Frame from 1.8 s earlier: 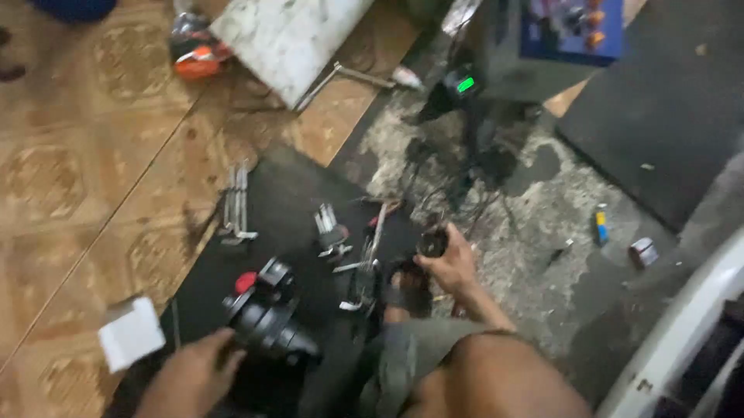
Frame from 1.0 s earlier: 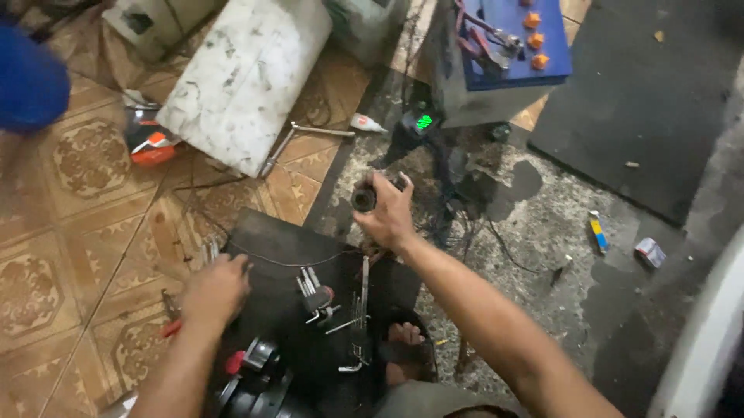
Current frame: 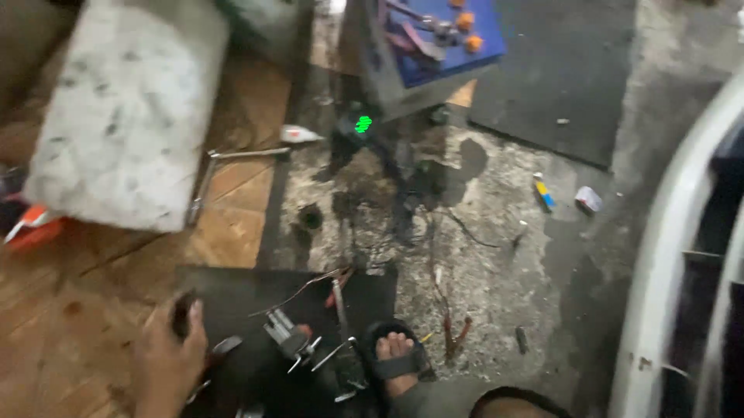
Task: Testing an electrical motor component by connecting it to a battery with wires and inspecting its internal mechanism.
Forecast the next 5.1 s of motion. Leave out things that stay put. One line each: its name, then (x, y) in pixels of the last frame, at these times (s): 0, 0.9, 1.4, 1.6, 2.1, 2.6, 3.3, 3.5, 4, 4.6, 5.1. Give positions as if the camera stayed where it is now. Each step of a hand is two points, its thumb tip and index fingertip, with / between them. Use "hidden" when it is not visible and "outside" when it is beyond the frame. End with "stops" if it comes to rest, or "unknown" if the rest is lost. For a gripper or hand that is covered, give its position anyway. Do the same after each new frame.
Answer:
red-handled copper alligator clip: (455, 339) (455, 339) (455, 339) (455, 339) (459, 338) (390, 362) (253, 267) (250, 250) (263, 239) (267, 245) (270, 246)
metal alligator clip with black lead: (518, 236) (518, 236) (515, 236) (526, 235) (528, 292) (578, 274) (321, 166) (308, 163) (303, 162) (312, 165) (288, 151)
worn dark red jumper clamp: (338, 284) (329, 287) (280, 286) (262, 313) (254, 327) (254, 327) hidden hidden hidden hidden hidden
left hand: (195, 312)/(181, 301) (302, 301)/(299, 278) (276, 288)/(261, 287) (252, 323)/(236, 305) (449, 350)/(445, 339) (416, 377)/(408, 352) (257, 259)/(249, 257) (253, 243)/(243, 239) (267, 238)/(257, 228) (268, 244)/(258, 234) (271, 246)/(261, 236)
right hand: (377, 350)/(382, 337) (483, 333)/(485, 330) (503, 226)/(521, 226) (510, 231)/(520, 227) (531, 269)/(530, 258) (542, 260)/(574, 245) (318, 166)/(323, 155) (303, 166)/(301, 157) (303, 165)/(297, 161) (323, 160)/(322, 156) (298, 151)/(292, 140)

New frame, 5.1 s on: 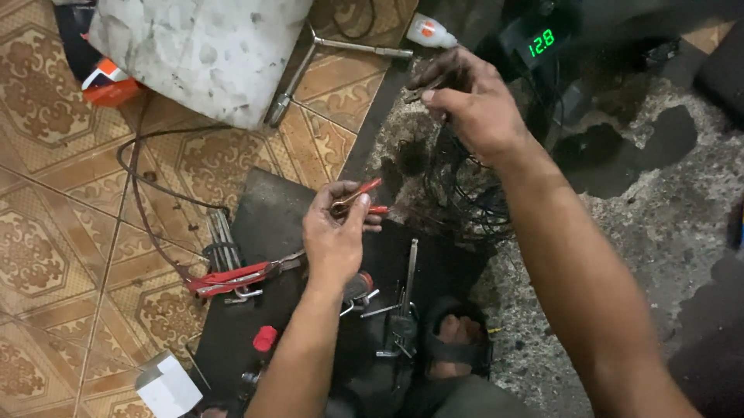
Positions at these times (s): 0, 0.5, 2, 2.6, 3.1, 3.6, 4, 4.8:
red-handled copper alligator clip: (357, 200) (361, 202) (368, 177) (370, 179) (364, 178) (367, 176) (368, 174) (350, 185)
metal alligator clip with black lead: (428, 92) (427, 92) (444, 94) (446, 90) (467, 94) (458, 93) stops
left hand: (363, 202)/(354, 187) (367, 205)/(358, 190) (379, 177)/(370, 164) (382, 178)/(373, 165) (372, 179)/(362, 168) (374, 177)/(365, 166) (376, 175)/(367, 165) (354, 184)/(345, 174)
right hand: (431, 97)/(428, 80) (428, 88)/(424, 75) (444, 87)/(443, 73) (446, 84)/(444, 76) (478, 90)/(482, 75) (457, 92)/(462, 78) (451, 92)/(460, 78) (458, 94)/(462, 80)

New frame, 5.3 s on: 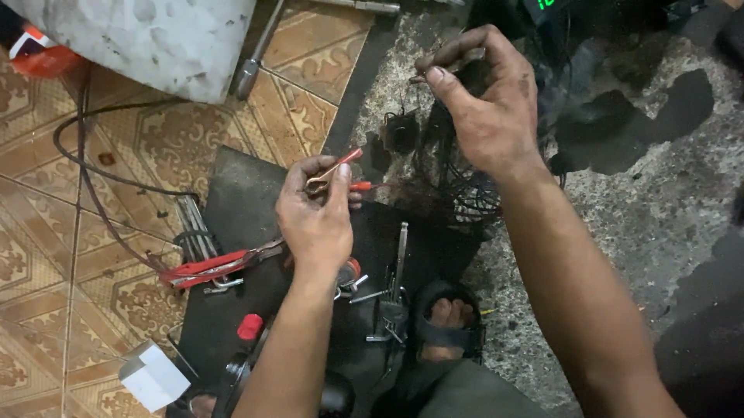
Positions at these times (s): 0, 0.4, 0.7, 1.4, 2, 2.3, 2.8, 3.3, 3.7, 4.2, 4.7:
red-handled copper alligator clip: (337, 173) (339, 167) (330, 190) (319, 204) (328, 161) (314, 161) (309, 207) (311, 205) (331, 165) (328, 165) (317, 178)
metal alligator clip with black lead: (435, 73) (432, 78) (460, 111) (454, 149) (410, 98) (417, 90) (413, 123) (421, 91) (393, 69) (391, 65) (459, 71)
left hand: (343, 173)/(332, 162) (345, 167)/(335, 156) (337, 188)/(329, 182) (325, 202)/(320, 197) (315, 176)/(306, 172) (311, 185)/(302, 181) (308, 206)/(300, 204) (313, 204)/(303, 201) (331, 163)/(323, 156) (328, 164)/(321, 156) (317, 177)/(288, 159)
right hand: (432, 77)/(442, 60) (428, 81)/(439, 65) (450, 119)/(454, 104) (450, 146)/(457, 132) (406, 112)/(412, 91) (412, 116)/(418, 94) (421, 125)/(425, 105) (425, 95)/(435, 71) (390, 83)/(397, 51) (389, 80)/(395, 48) (469, 76)/(480, 50)

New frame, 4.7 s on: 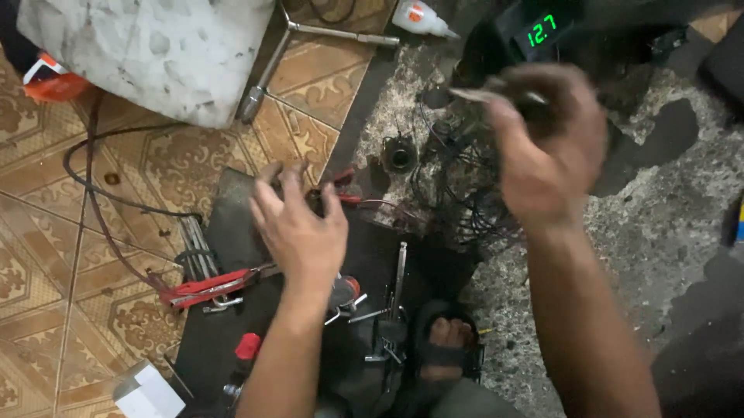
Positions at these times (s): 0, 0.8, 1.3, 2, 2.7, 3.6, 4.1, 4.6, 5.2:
black cylindrical solenoid coil: (399, 156) (365, 308) hidden hidden hidden hidden hidden hidden hidden
red-handled copper alligator clip: (334, 189) (352, 209) hidden hidden hidden hidden hidden hidden hidden
metal alligator clip with black lead: (486, 96) (520, 171) hidden hidden hidden hidden hidden hidden hidden
left hand: (333, 188)/(307, 169) (404, 317)/(357, 248) unknown
right hand: (494, 102)/(508, 79) (531, 197)/(548, 171) unknown

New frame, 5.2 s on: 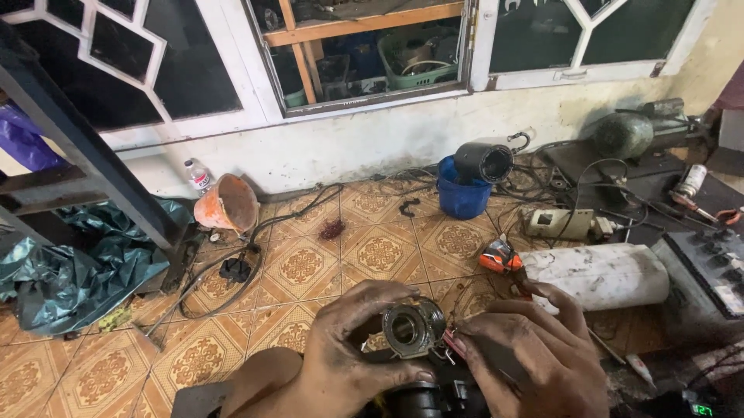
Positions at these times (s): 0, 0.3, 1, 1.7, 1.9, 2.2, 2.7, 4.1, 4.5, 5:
black cylindrical solenoid coil: (413, 326) (414, 329) (419, 329) (419, 337) (420, 337) (417, 331) (412, 326) (552, 415) outside outside
red-handled copper alligator clip: hidden hidden hidden hidden hidden hidden hidden (577, 388) (577, 388) (593, 395)
metal alligator clip with black lead: (456, 341) (457, 342) (455, 347) (457, 353) (459, 352) (460, 353) (458, 355) (601, 400) (621, 389) outside
left hand: (427, 381)/(415, 297) (426, 376)/(418, 298) (418, 362)/(420, 321) (406, 373)/(423, 339) (395, 371)/(422, 340) (417, 372)/(420, 327) (418, 366)/(413, 300) outside/(558, 407) outside (580, 389)/(586, 383)
right hand: (463, 354)/(468, 340) (463, 352)/(468, 339) (454, 357)/(460, 345) (454, 359)/(460, 356) (453, 357)/(478, 379) (463, 366)/(479, 371) (465, 364)/(477, 367) outside/(613, 400) (622, 411)/(626, 392) outside

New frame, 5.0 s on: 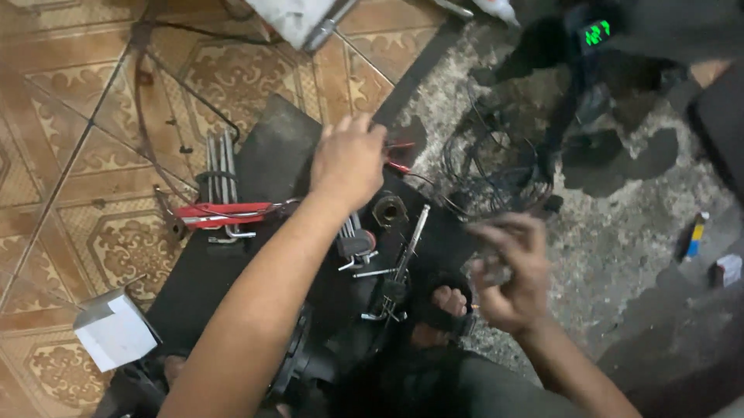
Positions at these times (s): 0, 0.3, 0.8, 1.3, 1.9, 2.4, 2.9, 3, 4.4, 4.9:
black cylindrical solenoid coil: (389, 211) (389, 211) (404, 208) (407, 242) hidden hidden hidden (443, 244) stops
red-handled copper alligator clip: (393, 156) (402, 164) (455, 191) (455, 191) (455, 191) (455, 191) (455, 191) (455, 191) (425, 267) (438, 270)
metal alligator clip with black lead: (488, 250) (425, 260) (440, 226) (487, 245) (493, 302) (500, 323) (484, 308) (484, 298) stops
left hand: (376, 154)/(380, 138) (389, 178)/(389, 140) (401, 230)/(405, 187) (407, 260)/(407, 218) (437, 273)/(453, 253) (459, 250)/(475, 239) (461, 261)/(482, 241) (453, 245)/(474, 222) (386, 301)/(424, 274) (416, 289)/(433, 271)
right hand: (470, 263)/(468, 229) (412, 271)/(417, 244) (431, 237)/(436, 228) (467, 247)/(474, 234) (472, 303)/(483, 293) (489, 321)/(486, 307) (475, 307)/(473, 298) (477, 303)/(480, 295) (478, 303)/(479, 293) (477, 303)/(474, 292)

